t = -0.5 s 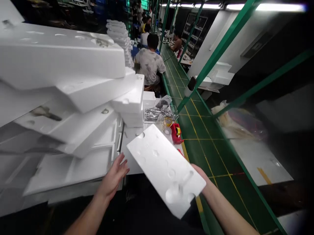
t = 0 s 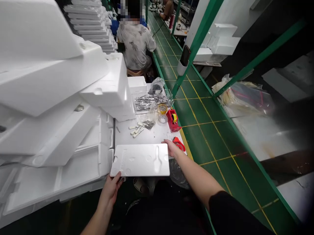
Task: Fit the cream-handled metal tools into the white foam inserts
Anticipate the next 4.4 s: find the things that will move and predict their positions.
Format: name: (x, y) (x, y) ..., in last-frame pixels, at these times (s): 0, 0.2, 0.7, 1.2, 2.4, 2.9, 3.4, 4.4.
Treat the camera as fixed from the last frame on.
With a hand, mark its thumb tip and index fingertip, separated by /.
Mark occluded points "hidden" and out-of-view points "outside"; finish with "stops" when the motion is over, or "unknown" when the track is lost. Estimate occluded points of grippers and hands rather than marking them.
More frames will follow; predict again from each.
white foam insert: (141, 160) (141, 157) (146, 157) (142, 148) stops
cream-handled metal tool: hidden hidden hidden (135, 125) (153, 136) (140, 131) (129, 126) (141, 171)
slim metal tool: hidden hidden hidden hidden hidden hidden (148, 86) (159, 143)
left hand: (121, 171)/(118, 167) (123, 165)/(117, 164) (139, 150)/(137, 146) (142, 130)/(144, 130) (155, 138)/(158, 134) unknown
right hand: (164, 142)/(161, 146) (168, 137)/(167, 136) (165, 133)/(165, 133) (172, 137)/(174, 137) (158, 126)/(153, 136) unknown

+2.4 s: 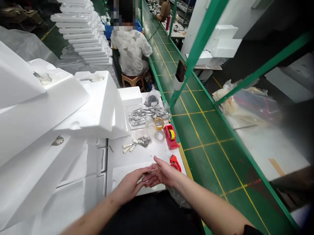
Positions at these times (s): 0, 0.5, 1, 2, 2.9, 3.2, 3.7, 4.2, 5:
cream-handled metal tool: (144, 177) (129, 167) (118, 159) (131, 216) (157, 191) (156, 183) (154, 176) (154, 174) hidden
slim metal tool: hidden hidden (141, 105) (155, 172) (158, 180) hidden hidden hidden hidden

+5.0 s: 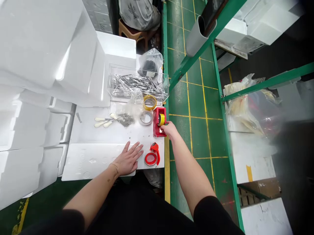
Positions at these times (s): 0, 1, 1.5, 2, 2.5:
strip of clear tape: (161, 129) (169, 143) (118, 197) (122, 159) (125, 163)
left hand: (138, 162)/(144, 152) (133, 161)/(140, 156) (113, 210)/(123, 188) (118, 154)/(120, 152) (115, 180)/(124, 163)
right hand: (160, 127)/(164, 122) (168, 142)/(170, 144) (118, 198)/(126, 209) (125, 163)/(128, 164) (128, 164)/(131, 163)

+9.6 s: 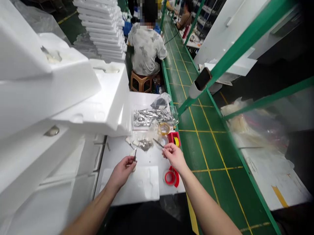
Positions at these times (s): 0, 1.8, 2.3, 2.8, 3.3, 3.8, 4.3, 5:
cream-handled metal tool: (134, 160) hidden (118, 176) (117, 171) (144, 173) (183, 228) outside outside
slim metal tool: (159, 144) (168, 107) (173, 109) (171, 108) (164, 166) (184, 218) outside (154, 191)
right hand: (163, 149)/(163, 147) (167, 110)/(168, 113) (169, 113)/(171, 112) (172, 108)/(174, 108) (166, 172)/(166, 171) outside/(182, 222) outside outside/(178, 233)

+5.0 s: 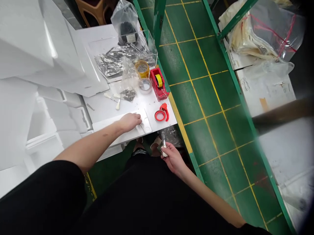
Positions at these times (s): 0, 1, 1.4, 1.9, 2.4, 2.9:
cream-handled metal tool: (164, 146) (160, 144) (172, 148) (171, 147) (146, 128) (141, 124)
left hand: (138, 123)/(139, 126) (138, 129)/(134, 123) (141, 125)/(141, 126) (144, 128)/(143, 126) (141, 132)/(138, 130) (140, 131)/(139, 125)
right hand: (162, 147)/(164, 144) (159, 145)/(160, 142) (170, 149)/(171, 145) (171, 146)/(172, 143) (148, 136)/(149, 131) (141, 134)/(139, 127)

